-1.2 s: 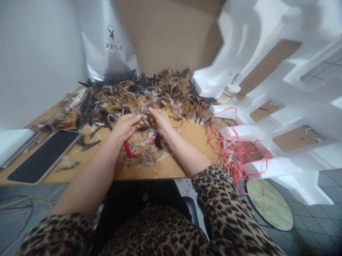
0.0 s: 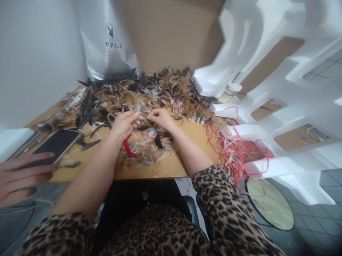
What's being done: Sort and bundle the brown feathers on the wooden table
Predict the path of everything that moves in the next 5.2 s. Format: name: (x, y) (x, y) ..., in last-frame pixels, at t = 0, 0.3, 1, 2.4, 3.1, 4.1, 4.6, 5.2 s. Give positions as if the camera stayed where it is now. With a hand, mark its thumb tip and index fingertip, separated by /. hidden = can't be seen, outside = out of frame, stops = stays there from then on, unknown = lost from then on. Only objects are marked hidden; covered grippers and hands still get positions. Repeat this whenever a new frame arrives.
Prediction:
right hand: (147, 117)/(148, 119) (150, 126)/(150, 126) (144, 111)/(150, 114) (149, 110)/(150, 112) (142, 112)/(144, 113) (150, 113)/(147, 112) (149, 114)/(147, 114) (145, 109)/(147, 114)

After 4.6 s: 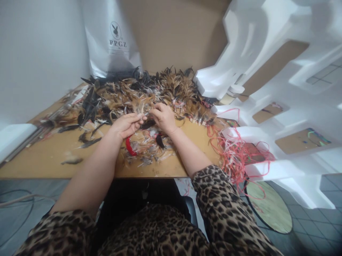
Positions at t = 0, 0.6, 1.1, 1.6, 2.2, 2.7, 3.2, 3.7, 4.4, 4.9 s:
bunch of brown feathers: (140, 107) (144, 105) (143, 106) (139, 105) (132, 101) (136, 103) (135, 102) (147, 109) (145, 106) (135, 102)
left hand: (143, 117)/(143, 116) (145, 114)/(146, 115) (145, 115)/(145, 117) (141, 112)/(141, 114) (136, 109)/(137, 110) (139, 111)/(139, 111) (140, 111)/(140, 113) (147, 122)/(148, 123) (145, 117)/(144, 121) (139, 111)/(140, 114)
right hand: (152, 113)/(149, 113) (147, 109)/(149, 114) (147, 110)/(149, 114) (146, 112)/(146, 114) (145, 116)/(143, 115) (154, 107)/(156, 107) (151, 119)/(152, 117) (155, 125)/(153, 125) (156, 112)/(157, 112) (163, 127)/(165, 124)

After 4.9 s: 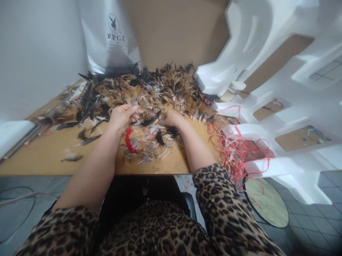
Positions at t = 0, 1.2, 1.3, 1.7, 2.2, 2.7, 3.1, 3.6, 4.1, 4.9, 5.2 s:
bunch of brown feathers: (134, 98) (143, 103) (143, 103) (143, 103) (137, 101) (134, 100) (136, 100) (139, 102) (143, 105) (143, 106) (135, 101)
left hand: (139, 107)/(140, 111) (146, 113)/(146, 115) (146, 114)/(146, 115) (146, 113)/(145, 117) (140, 110)/(139, 114) (138, 109)/(137, 112) (141, 109)/(139, 113) (143, 112)/(142, 114) (146, 114)/(146, 115) (145, 115)/(144, 117) (140, 110)/(140, 111)
right hand: (162, 124)/(165, 121) (145, 108)/(147, 110) (145, 109)/(147, 110) (154, 99)/(154, 105) (161, 98)/(164, 103) (152, 124)/(151, 125) (157, 114)/(163, 119) (154, 106)/(160, 109) (148, 108)/(153, 112) (158, 99)/(161, 105) (154, 115)/(158, 115)

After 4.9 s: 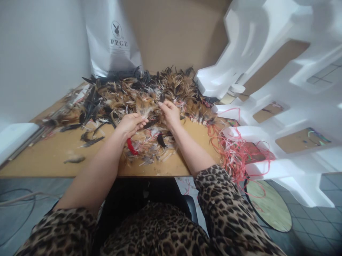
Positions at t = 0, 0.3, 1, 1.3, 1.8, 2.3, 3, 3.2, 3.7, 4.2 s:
bunch of brown feathers: (144, 109) (137, 104) (142, 107) (143, 109) (140, 106) (144, 107) stops
left hand: (147, 117)/(146, 119) (142, 112)/(141, 113) (146, 116)/(144, 118) (145, 117)/(143, 118) (143, 113)/(142, 114) (147, 117)/(147, 117) (147, 118)/(147, 119) (148, 119)/(147, 120) (149, 119)/(148, 122) (150, 119)/(148, 123)
right hand: (159, 102)/(162, 107) (155, 117)/(159, 118) (154, 125)/(157, 125) (154, 121)/(156, 121) (145, 114)/(148, 116) (149, 110)/(155, 114) (148, 113)/(152, 116) (148, 113)/(152, 116) (147, 113)/(153, 117) (145, 114)/(150, 118)

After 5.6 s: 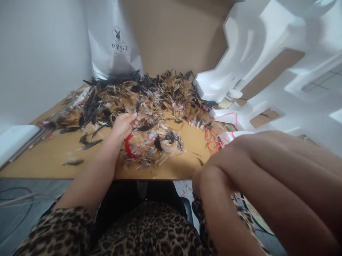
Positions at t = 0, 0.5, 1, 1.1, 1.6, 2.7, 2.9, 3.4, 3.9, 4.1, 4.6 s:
bunch of brown feathers: (133, 107) (133, 108) (135, 108) (135, 109) (137, 108) (142, 111) stops
left hand: (137, 115)/(138, 118) (137, 115)/(136, 118) (139, 117)/(139, 119) (139, 117)/(139, 120) (141, 118)/(139, 122) (145, 121)/(143, 124) (145, 122)/(144, 125) (142, 119)/(143, 120) stops

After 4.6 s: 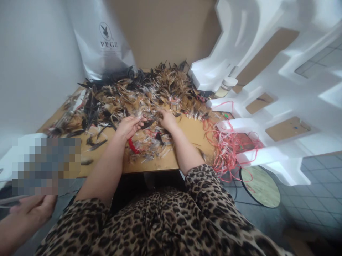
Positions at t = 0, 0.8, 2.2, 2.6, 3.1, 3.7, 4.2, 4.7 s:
left hand: (142, 118)/(143, 119) (142, 118)/(144, 118) (142, 117)/(144, 117) (142, 117)/(142, 118) (146, 121)/(147, 122) (139, 114)/(140, 115) (148, 119)/(148, 120) (148, 119)/(150, 121)
right hand: (160, 119)/(157, 112) (156, 113)/(159, 117) (156, 112)/(158, 114) (156, 111)/(159, 114) (155, 112)/(157, 114) (158, 112)/(159, 109) (148, 116)/(149, 118) (149, 116)/(153, 119)

